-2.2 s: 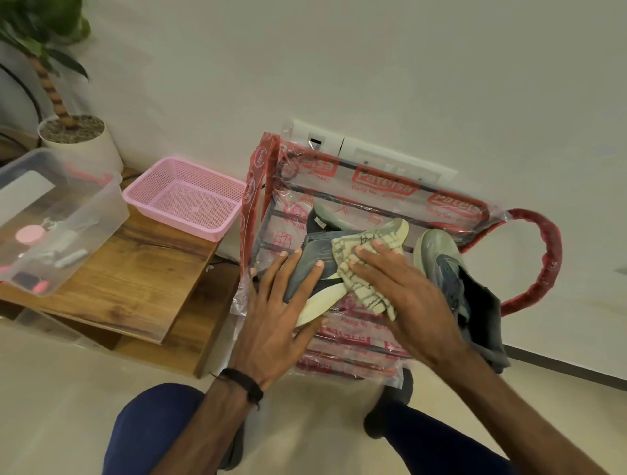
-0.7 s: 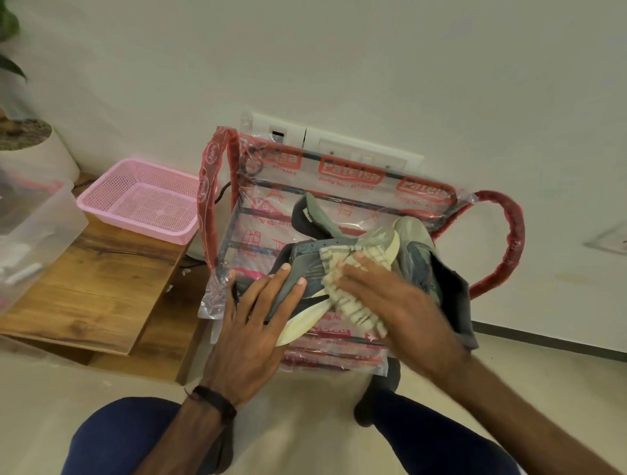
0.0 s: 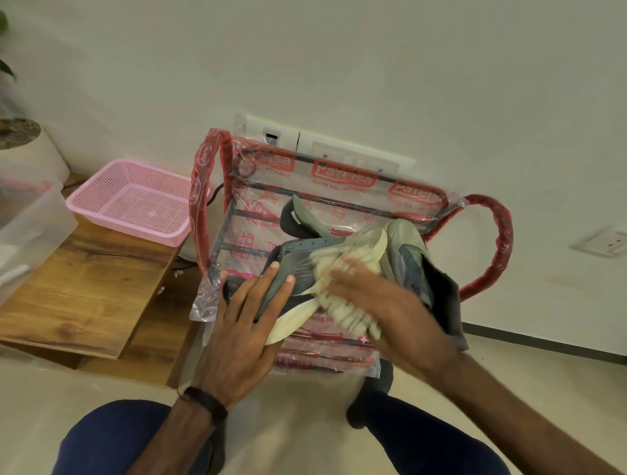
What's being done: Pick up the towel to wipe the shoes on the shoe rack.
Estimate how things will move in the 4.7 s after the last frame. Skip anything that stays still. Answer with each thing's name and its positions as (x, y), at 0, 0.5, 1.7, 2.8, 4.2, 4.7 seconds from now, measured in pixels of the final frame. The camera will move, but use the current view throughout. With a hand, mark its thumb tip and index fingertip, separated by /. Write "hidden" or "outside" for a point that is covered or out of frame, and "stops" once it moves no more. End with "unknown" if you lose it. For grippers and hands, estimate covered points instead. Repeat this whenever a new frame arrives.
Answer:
cream checked towel: (346, 286) (321, 287) (338, 289) (332, 290) (320, 308) (334, 295)
grey-green sneaker with cream sole: (306, 277) (304, 277) (310, 286) (311, 287) (317, 287) (323, 288)
left hand: (281, 338)/(283, 277) (288, 327)/(273, 271) (306, 334)/(284, 274) (309, 340)/(272, 285) (315, 340)/(281, 287) (319, 339)/(283, 286)
right hand: (354, 319)/(330, 284) (332, 310)/(314, 274) (334, 323)/(325, 280) (320, 328)/(310, 287) (327, 333)/(322, 287) (331, 318)/(330, 278)

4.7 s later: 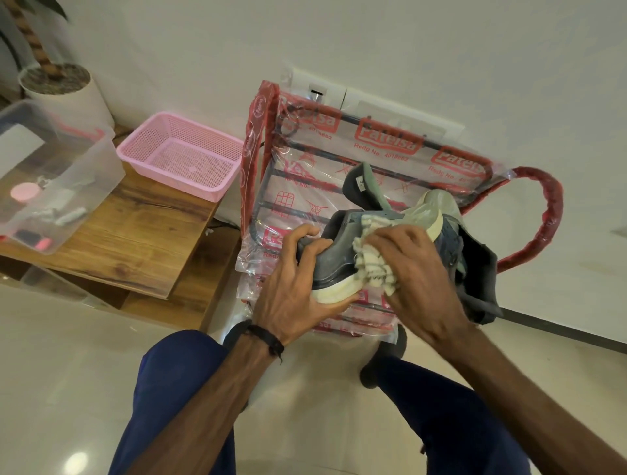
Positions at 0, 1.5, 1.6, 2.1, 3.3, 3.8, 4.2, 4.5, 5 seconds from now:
cream checked towel: (374, 255) (380, 258) (355, 282) (368, 270) (329, 287) (368, 254) (329, 291) (344, 276) (336, 298)
grey-green sneaker with cream sole: (364, 247) (370, 246) (365, 239) (362, 239) (351, 231) (355, 237) (355, 232) stops
left hand: (357, 294)/(325, 243) (359, 289)/(328, 241) (354, 287)/(325, 242) (356, 285)/(323, 241) (306, 256)/(311, 241) (314, 256)/(317, 243) stops
right hand: (370, 275)/(371, 238) (365, 280)/(369, 246) (345, 301)/(348, 264) (365, 284)/(367, 249) (344, 306)/(328, 269) (382, 279)/(360, 243) (334, 321)/(316, 288) (366, 306)/(341, 267) (345, 341)/(319, 296)

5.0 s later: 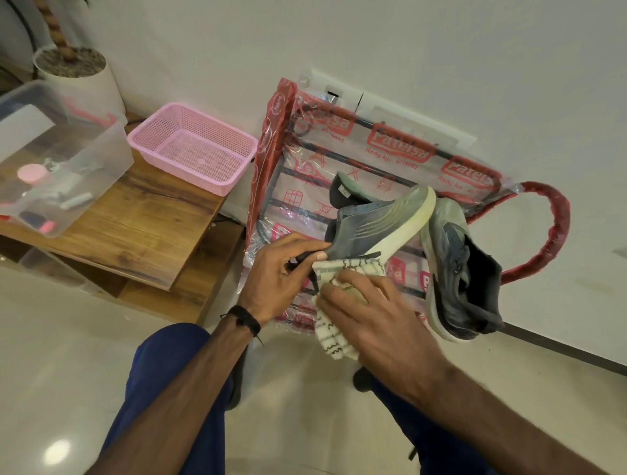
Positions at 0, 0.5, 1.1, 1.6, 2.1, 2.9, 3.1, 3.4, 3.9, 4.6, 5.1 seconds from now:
cream checked towel: (342, 299) (347, 281) (399, 229) (376, 245) (413, 246) (393, 260) (398, 246) (404, 229) (398, 230) (403, 227) (386, 255)
grey-green sneaker with cream sole: (364, 232) (363, 230) (362, 239) (346, 241) (358, 249) (347, 253) (350, 252) (350, 241) (350, 243) (352, 220) (350, 224)
left hand: (319, 254)/(326, 240) (320, 255)/(324, 244) (324, 251)/(329, 237) (300, 243)/(310, 215) (360, 290)/(346, 221) (352, 293)/(327, 235) (354, 288)/(323, 229) (353, 281)/(319, 223) (356, 285)/(326, 227) (348, 250)/(352, 213) (361, 257)/(389, 205)
right hand: (348, 343)/(325, 296) (353, 301)/(341, 263) (393, 248)/(388, 219) (378, 274)/(362, 234) (396, 266)/(404, 231) (391, 286)/(395, 244) (373, 278)/(383, 240) (392, 250)/(405, 214) (384, 267)/(382, 230) (386, 247)/(395, 217) (389, 273)/(385, 236)

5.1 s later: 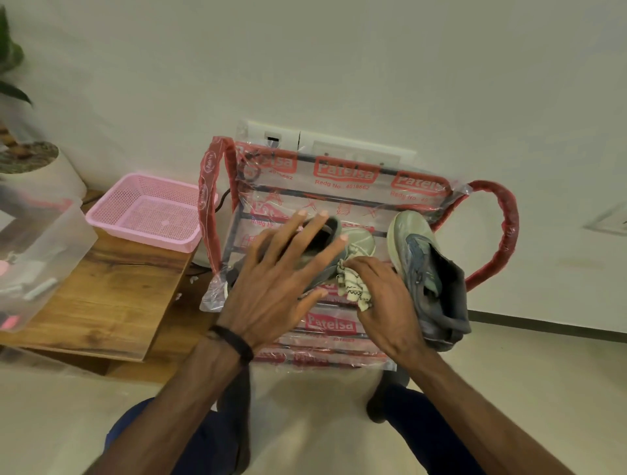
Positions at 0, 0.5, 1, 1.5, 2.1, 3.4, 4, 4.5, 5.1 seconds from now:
cream checked towel: (353, 282) (376, 265) (350, 262) (336, 246) (351, 233) (355, 230) (328, 238) (358, 222) (374, 237)
grey-green sneaker with cream sole: (304, 261) (307, 259) (300, 256) (295, 245) (296, 242) (293, 243) (288, 240) (298, 240) (296, 270)
left hand: (323, 291)/(336, 236) (307, 290)/(300, 254) (293, 259)/(287, 238) (276, 242)/(292, 212) (299, 280)/(307, 220) (304, 281)/(306, 218) (298, 275)/(296, 213) (306, 276)/(306, 213) (289, 303)/(311, 256)
right hand: (360, 300)/(347, 264) (378, 281)/(376, 245) (350, 290)/(348, 245) (331, 275)/(330, 229) (358, 256)/(345, 217) (359, 246)/(347, 213) (339, 258)/(315, 229) (365, 238)/(348, 206) (382, 253)/(367, 220)

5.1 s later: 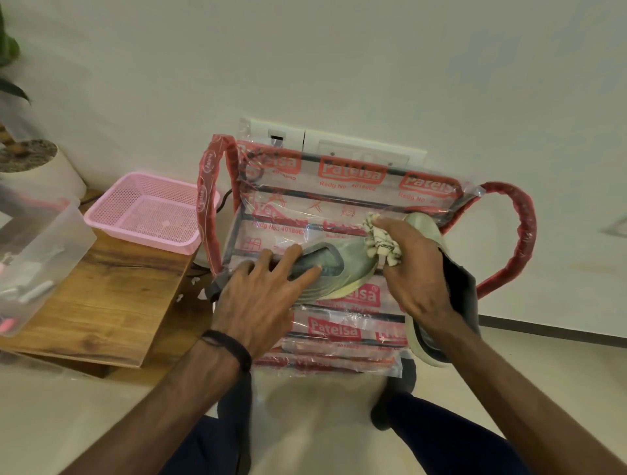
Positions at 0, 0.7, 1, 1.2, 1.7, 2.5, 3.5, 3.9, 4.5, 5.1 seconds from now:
cream checked towel: (382, 242) (355, 260) (356, 263) (344, 259) (340, 271) (349, 277) (348, 259) (376, 247) (359, 242) (350, 260)
grey-green sneaker with cream sole: (300, 275) (298, 269) (297, 270) (293, 268) (293, 271) (295, 271) (293, 263) (299, 267) (298, 269) (293, 271)
left hand: (292, 310)/(315, 261) (292, 297)/(321, 256) (294, 297)/(323, 256) (291, 297)/(319, 257) (294, 298)/(321, 259) (293, 294)/(323, 259) (304, 279)/(315, 253) (309, 296)/(321, 261) (303, 293)/(324, 259) (300, 295)/(322, 260)
right hand: (390, 258)/(374, 224) (352, 296)/(349, 249) (371, 291)/(360, 252) (347, 285)/(348, 250) (357, 296)/(353, 258) (354, 292)/(357, 263) (347, 273)/(354, 244) (378, 259)/(380, 228) (360, 261)/(355, 232) (358, 263)/(348, 238)

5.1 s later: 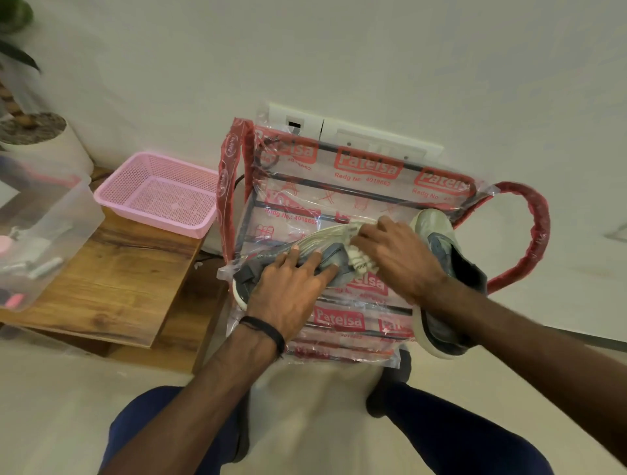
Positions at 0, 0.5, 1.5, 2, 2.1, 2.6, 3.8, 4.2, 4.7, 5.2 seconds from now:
cream checked towel: (362, 252) (355, 253) (372, 236) (356, 253) (373, 227) (344, 251) (348, 260) (354, 271) (370, 230) (370, 229)
right hand: (370, 255)/(361, 230) (361, 253)/(354, 233) (378, 244)/(371, 221) (368, 254)/(361, 228) (376, 239)/(377, 211) (352, 255)/(346, 232) (359, 267)/(358, 244) (360, 289)/(359, 256) (373, 243)/(380, 221) (370, 250)/(374, 225)

